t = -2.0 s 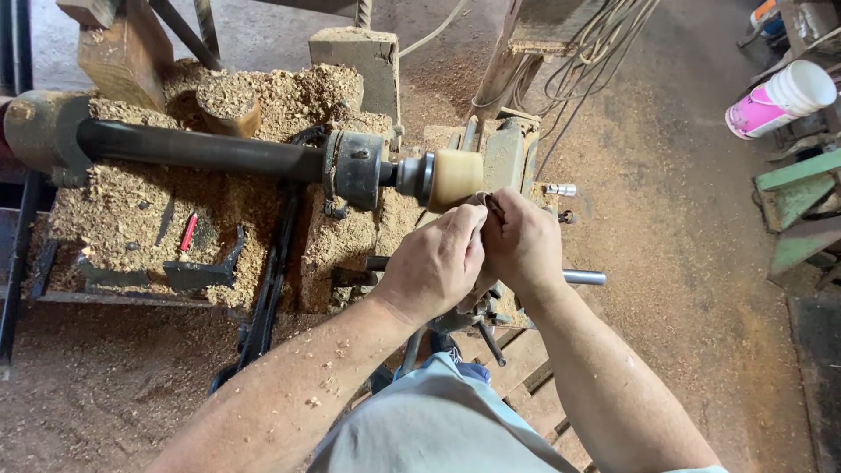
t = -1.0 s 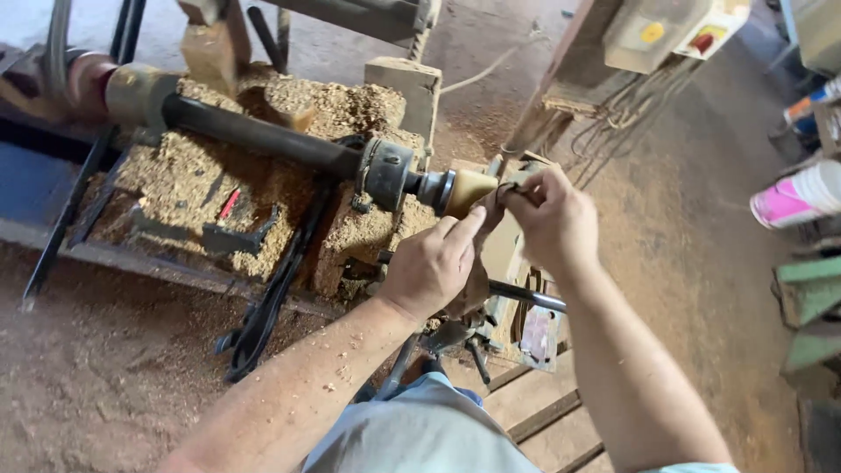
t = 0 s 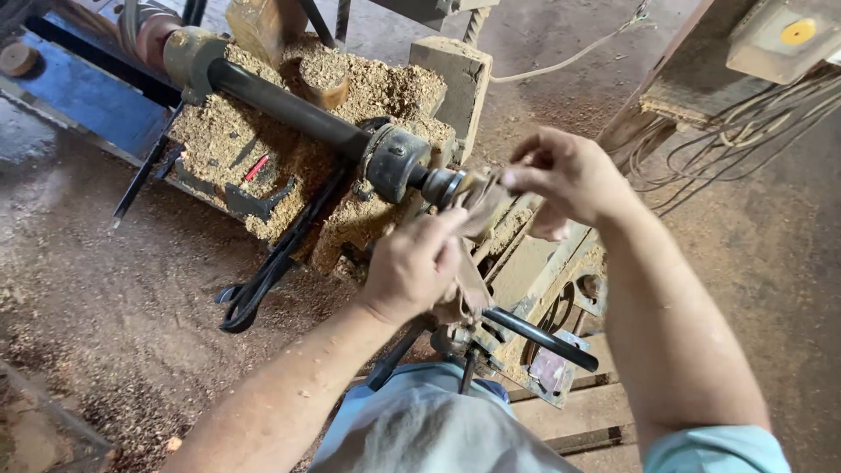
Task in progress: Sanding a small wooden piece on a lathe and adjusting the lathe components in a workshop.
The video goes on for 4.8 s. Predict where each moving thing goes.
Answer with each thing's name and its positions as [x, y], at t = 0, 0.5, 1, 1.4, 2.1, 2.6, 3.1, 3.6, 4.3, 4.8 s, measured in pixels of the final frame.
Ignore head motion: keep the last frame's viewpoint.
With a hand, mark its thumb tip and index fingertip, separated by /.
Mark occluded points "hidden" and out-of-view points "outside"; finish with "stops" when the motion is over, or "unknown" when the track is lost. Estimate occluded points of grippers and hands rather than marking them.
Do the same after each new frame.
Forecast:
brown sanding cloth strip: [476, 223] [498, 244] [492, 224] [478, 217] [463, 213] [458, 220] [456, 220] [475, 215] [470, 214] [459, 208]
left hand: [456, 237]/[467, 214] [434, 313]/[446, 306] [493, 303]/[478, 311] [481, 283]/[454, 297] [460, 296]/[437, 304] [468, 299]/[444, 308] [456, 274]/[438, 305] [473, 286]/[462, 293] [476, 269]/[466, 280] [472, 262]/[464, 272]
right hand: [500, 188]/[508, 168] [538, 171]/[550, 188] [488, 162]/[500, 159] [479, 158]/[483, 160] [477, 147]/[484, 153] [469, 153]/[475, 171] [473, 138]/[489, 151] [494, 158]/[500, 165] [483, 152]/[489, 161] [479, 156]/[486, 167]

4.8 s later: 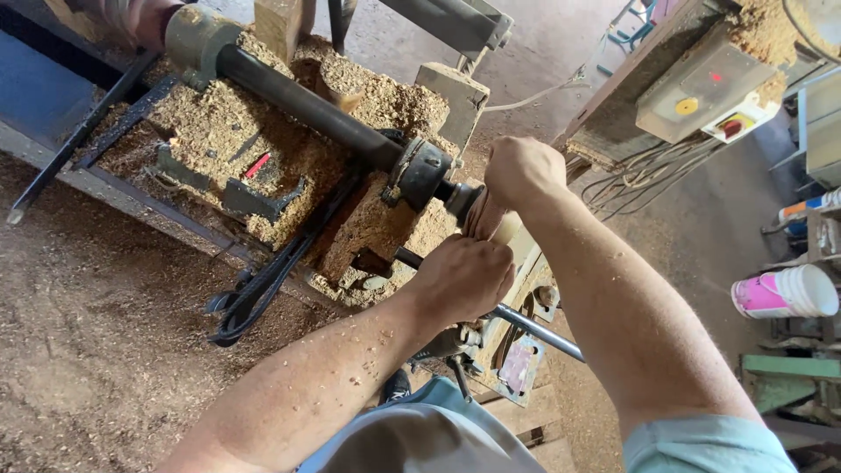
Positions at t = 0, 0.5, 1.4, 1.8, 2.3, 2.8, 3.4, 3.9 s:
brown sanding cloth strip: [484, 218] [498, 222] [502, 235] [501, 233] [495, 238] [493, 233] [517, 227] [516, 236]
left hand: [510, 265]/[496, 275] [520, 274]/[501, 277] [504, 254]/[504, 213] [493, 245]/[494, 194] [494, 232]/[488, 212] [492, 238]/[479, 234] [522, 263]/[538, 239] [529, 279]/[549, 263]
right hand: [497, 173]/[498, 183] [518, 180]/[513, 188] [509, 177]/[507, 186] [504, 171]/[502, 183] [496, 179]/[495, 180] [494, 177]/[492, 181] [545, 172]/[534, 164] [545, 177]/[535, 172]

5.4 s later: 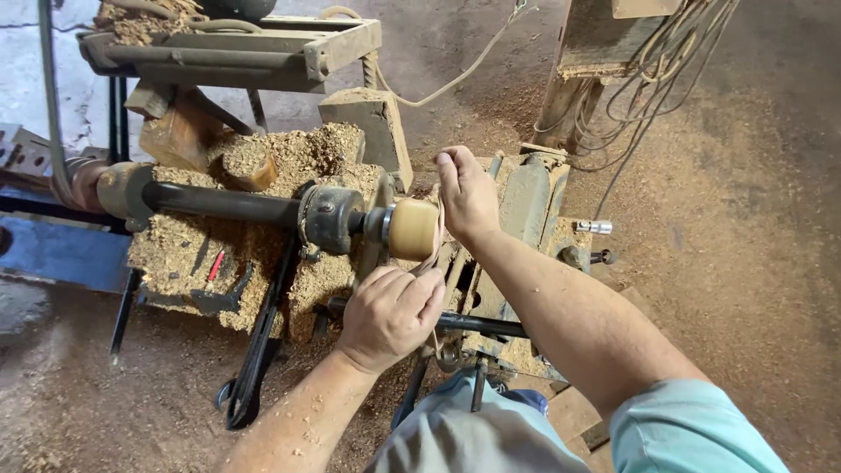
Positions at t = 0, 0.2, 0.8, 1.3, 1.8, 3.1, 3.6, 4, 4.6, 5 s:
brown sanding cloth strip: [435, 250] [434, 237] [429, 290] [412, 280] [411, 271] [395, 263] [396, 262] [403, 265] [415, 269] [411, 267]
left hand: [442, 283]/[445, 272] [435, 278]/[434, 263] [423, 292]/[420, 281] [399, 273]/[399, 267] [404, 266]/[392, 262] [387, 258]/[378, 261] [376, 260]/[378, 261] [390, 255]/[378, 268] [408, 251]/[383, 269] [396, 255]/[382, 271]
right hand: [443, 157]/[436, 158] [438, 154]/[434, 148] [443, 298]/[448, 295] [431, 304]/[418, 286] [420, 307]/[410, 286] [408, 309]/[386, 276] [416, 310]/[393, 273] [425, 315]/[403, 274] [432, 318]/[411, 280] [436, 320]/[409, 277]

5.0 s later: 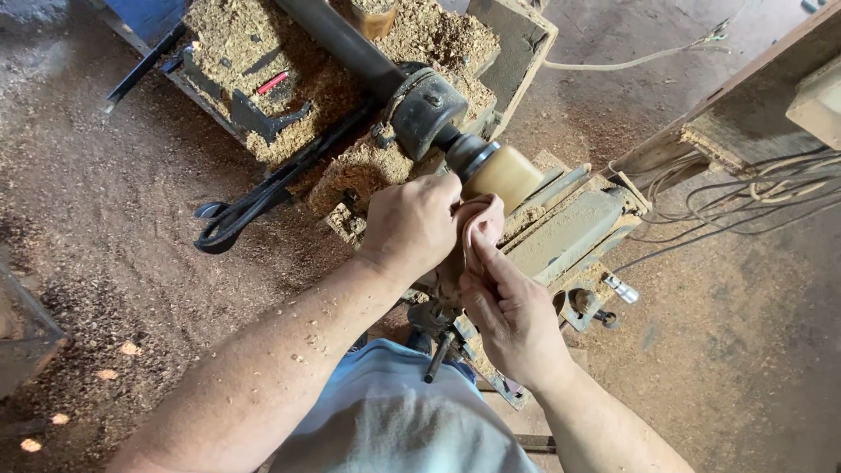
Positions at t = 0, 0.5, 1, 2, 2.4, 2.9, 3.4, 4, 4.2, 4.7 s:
brown sanding cloth strip: [478, 223] [469, 211] [467, 205] [472, 232] [495, 263] [509, 238] [500, 238] [499, 235] [505, 230] [515, 213]
left hand: [469, 201]/[445, 206] [446, 196]/[444, 197] [439, 190]/[444, 192] [457, 217]/[448, 224] [476, 270]/[454, 271] [490, 268]/[490, 249] [480, 262]/[479, 254] [478, 262]/[481, 253] [471, 262]/[482, 247] [446, 253]/[485, 222]
right hand: [471, 288]/[471, 231] [460, 264]/[467, 209] [457, 265]/[463, 209] [462, 273]/[477, 248] [498, 269]/[494, 264] [519, 223]/[501, 251] [511, 223]/[499, 253] [498, 240]/[501, 250] [514, 224]/[501, 245] [586, 197]/[600, 175]

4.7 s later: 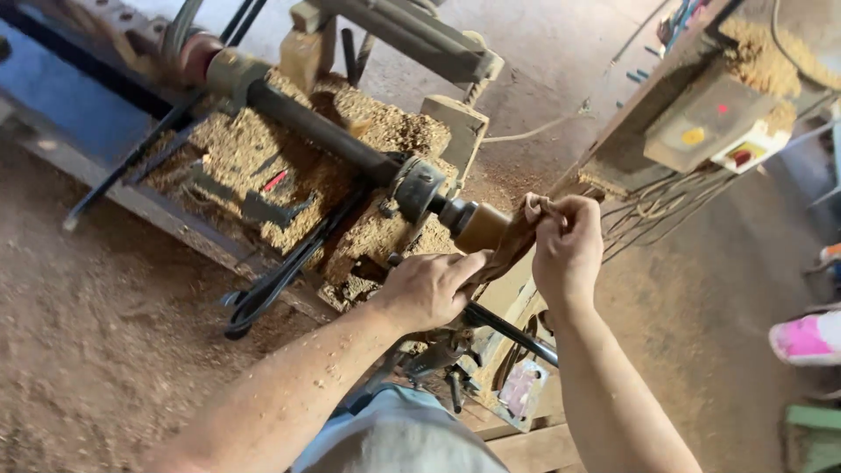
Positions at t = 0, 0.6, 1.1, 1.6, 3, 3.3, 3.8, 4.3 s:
brown sanding cloth strip: [509, 246] [490, 246] [494, 246] [479, 238] [490, 248] [490, 247] [505, 313] [507, 373]
left hand: [462, 287]/[488, 257] [456, 276]/[474, 245] [446, 282]/[471, 237] [452, 307]/[468, 250] [459, 300]/[453, 279] [463, 292]/[463, 275] [457, 312]/[486, 313] [464, 393]/[489, 373]
right hand: [554, 226]/[560, 209] [500, 202]/[498, 209] [501, 214]/[510, 215] [481, 191]/[487, 199] [511, 200]/[506, 207] [505, 204]/[499, 210] [560, 318]/[554, 320] [491, 427]/[491, 435]

